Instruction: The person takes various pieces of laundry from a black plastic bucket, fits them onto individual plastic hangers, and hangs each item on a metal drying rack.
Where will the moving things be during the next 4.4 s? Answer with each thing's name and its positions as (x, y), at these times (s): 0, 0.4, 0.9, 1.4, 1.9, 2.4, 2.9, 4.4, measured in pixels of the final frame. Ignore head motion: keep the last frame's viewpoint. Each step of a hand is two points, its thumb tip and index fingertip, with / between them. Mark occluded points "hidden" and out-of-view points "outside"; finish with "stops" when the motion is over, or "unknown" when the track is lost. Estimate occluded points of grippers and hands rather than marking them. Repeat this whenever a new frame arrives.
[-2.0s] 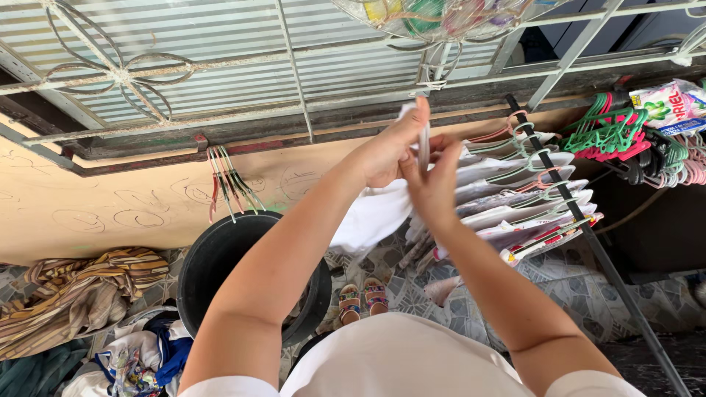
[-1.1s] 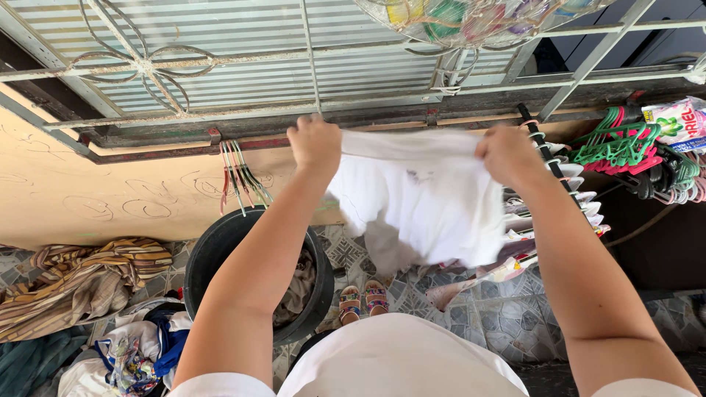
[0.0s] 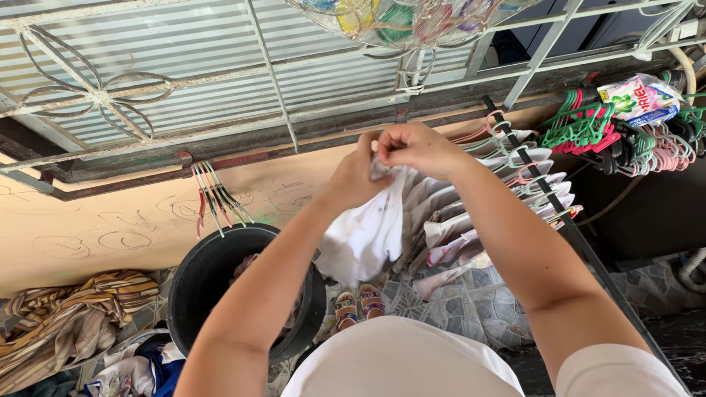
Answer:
small white shirt: (364, 226) (390, 231) (361, 211) (359, 224) (329, 256) (346, 235) (328, 220) (372, 203)
mint green plastic hanger: (234, 203) (234, 203) (234, 203) (234, 203) (236, 192) (233, 156) (339, 159) (424, 206)
left hand: (389, 187)/(375, 139) (393, 136)/(389, 127) (321, 150)/(320, 142) (350, 202)/(351, 196) (357, 223)/(360, 208) (351, 223)/(351, 206) (299, 158)/(330, 165) (372, 170)/(393, 159)
right hand: (386, 163)/(385, 160) (390, 181)/(396, 169) (430, 188)/(410, 176) (357, 169)/(355, 168) (251, 202)/(253, 210) (281, 171)/(281, 179) (418, 204)/(411, 205) (411, 208)/(400, 196)

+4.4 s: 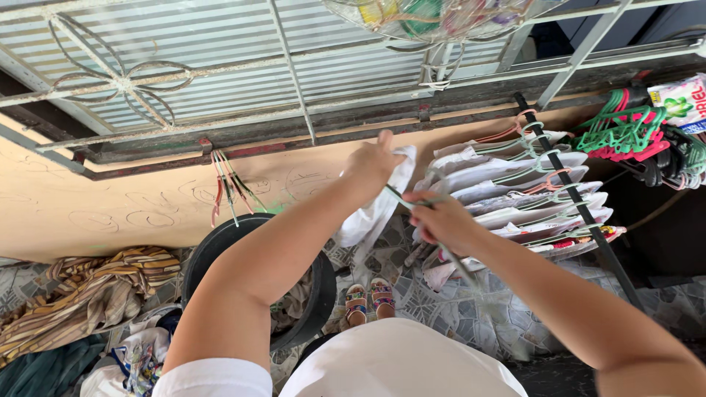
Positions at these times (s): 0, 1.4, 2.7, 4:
small white shirt: (377, 204) (409, 223) (415, 229) (424, 226)
mint green plastic hanger: (425, 215) (447, 188) (400, 144) (428, 151)
left hand: (379, 171)/(402, 161) (388, 215)/(393, 193) (371, 171)/(354, 168) (381, 171)/(367, 167)
right hand: (416, 212)/(406, 199) (440, 176)/(444, 172) (496, 199)/(496, 198) (498, 184)/(517, 183)

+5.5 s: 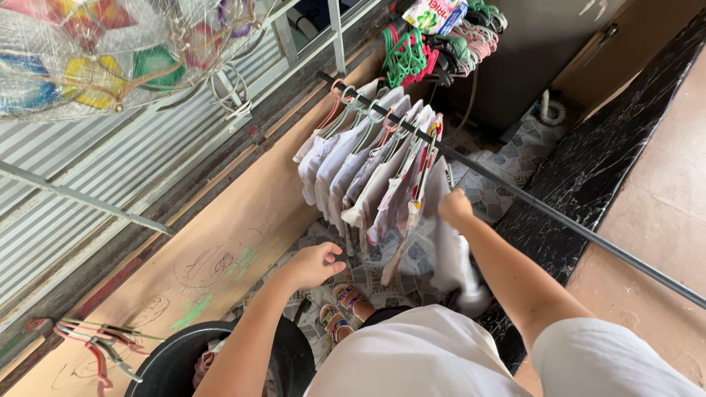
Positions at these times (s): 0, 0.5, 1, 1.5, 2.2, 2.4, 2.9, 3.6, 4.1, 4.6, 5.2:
small white shirt: (450, 243) (411, 223) (413, 211) (416, 212) (409, 208) stops
mint green plastic hanger: (449, 179) (451, 155) (455, 159) (459, 155) (467, 144) stops
white garment with green lettering: hidden hidden hidden hidden (240, 376) (230, 376) (237, 370) (239, 363) (239, 363) (247, 367) (263, 367)
left hand: (343, 266)/(338, 253) (329, 267)/(323, 254) (334, 261)/(329, 250) (324, 269)/(317, 257) (219, 379)/(203, 378) (238, 396)/(193, 386) (276, 351)/(270, 338) (242, 381)/(244, 381) (218, 379)/(178, 381) (231, 382)/(229, 381) (258, 324)/(242, 305)
right hand: (447, 196)/(451, 199) (439, 171)/(442, 169) (444, 167)/(445, 168) (428, 182)/(443, 179) (242, 329)/(238, 330) (253, 337)/(249, 337) (257, 326)/(254, 327) (263, 324)/(257, 326) (263, 325)/(255, 325) stops

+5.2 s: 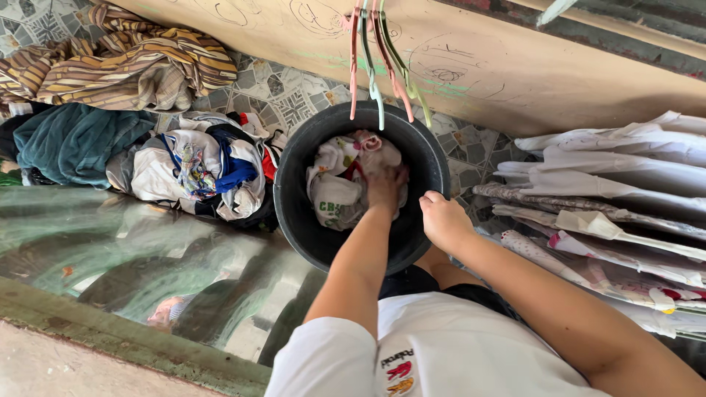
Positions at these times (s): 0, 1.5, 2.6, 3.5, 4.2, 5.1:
red and white cartoon shirt: (353, 169) (367, 180) (546, 322) outside outside outside
left hand: (397, 186)/(411, 159) (359, 199)/(358, 180) (542, 292)/(602, 260) outside (663, 191)/(644, 158) (569, 162)/(565, 161)
right hand: (431, 213)/(423, 199) (421, 214)/(415, 205) (534, 218)/(537, 182) outside outside outside

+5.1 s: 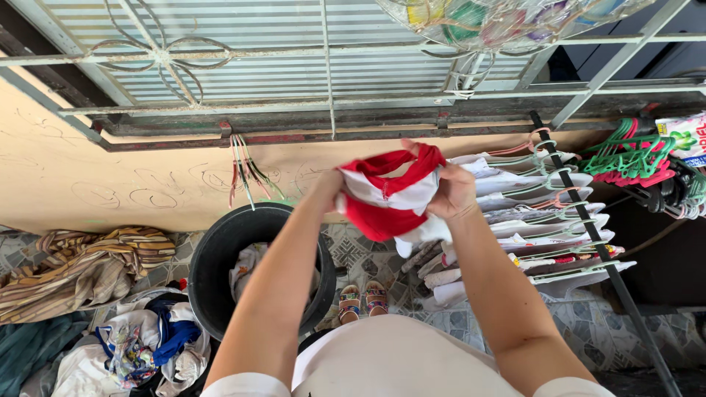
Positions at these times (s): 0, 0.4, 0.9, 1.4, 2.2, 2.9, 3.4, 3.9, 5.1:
red and white cartoon shirt: (392, 196) (383, 203) (414, 184) (414, 188) (412, 199) (389, 185) (373, 156) (393, 167) (389, 182)
left hand: (346, 178)/(351, 180) (390, 203)/(381, 196) (381, 177)/(392, 174) (374, 179)/(384, 181) (378, 164)/(410, 165) (349, 149)/(352, 140) (376, 129)/(377, 115) (351, 157)/(354, 145) (316, 139)/(314, 133)
right hand: (449, 174)/(407, 145) (408, 196)/(406, 190) (455, 166)/(431, 165) (495, 162)/(448, 153) (392, 208)/(388, 187) (468, 190)/(468, 180) (382, 160)/(395, 143) (431, 116)/(428, 109) (453, 139)/(448, 131)

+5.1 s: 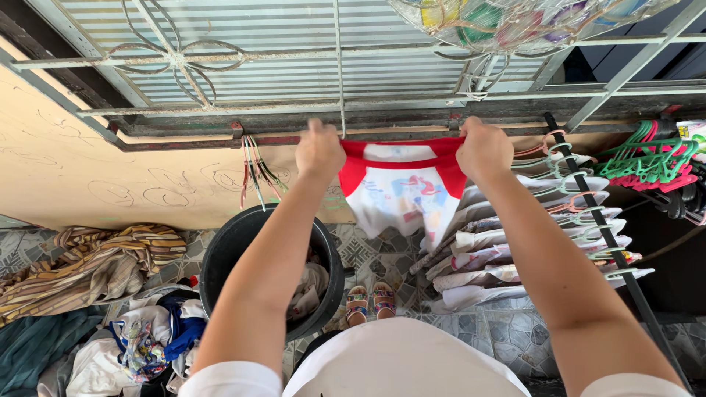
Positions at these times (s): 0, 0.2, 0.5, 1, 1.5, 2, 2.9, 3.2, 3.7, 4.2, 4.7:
red and white cartoon shirt: (403, 187) (392, 198) (378, 214) (347, 193) (354, 230) (346, 234) (405, 222) (399, 232) (414, 219) (386, 202) (446, 204)
olive green plastic hanger: (269, 174) (269, 174) (269, 174) (269, 174) (273, 172) (271, 159) (421, 167) (461, 175) (473, 196) (496, 234) (456, 201)
left hand: (331, 144)/(329, 138) (337, 142)/(347, 145) (349, 163)/(350, 164) (340, 176)/(340, 174) (360, 204)/(355, 205) (343, 219)/(348, 210) (420, 157)/(416, 150) (404, 184)/(396, 156) (408, 193)/(407, 195) (394, 162)/(396, 158) (424, 183)/(458, 173)
right hand: (469, 146)/(464, 138) (458, 165)/(451, 156) (416, 203)/(414, 183) (352, 236)/(336, 236) (281, 170)/(283, 173) (299, 169)/(301, 176) (434, 166)/(426, 182) (462, 186)/(458, 174) (459, 197)/(468, 193) (483, 232)/(469, 231) (454, 183)/(457, 185)

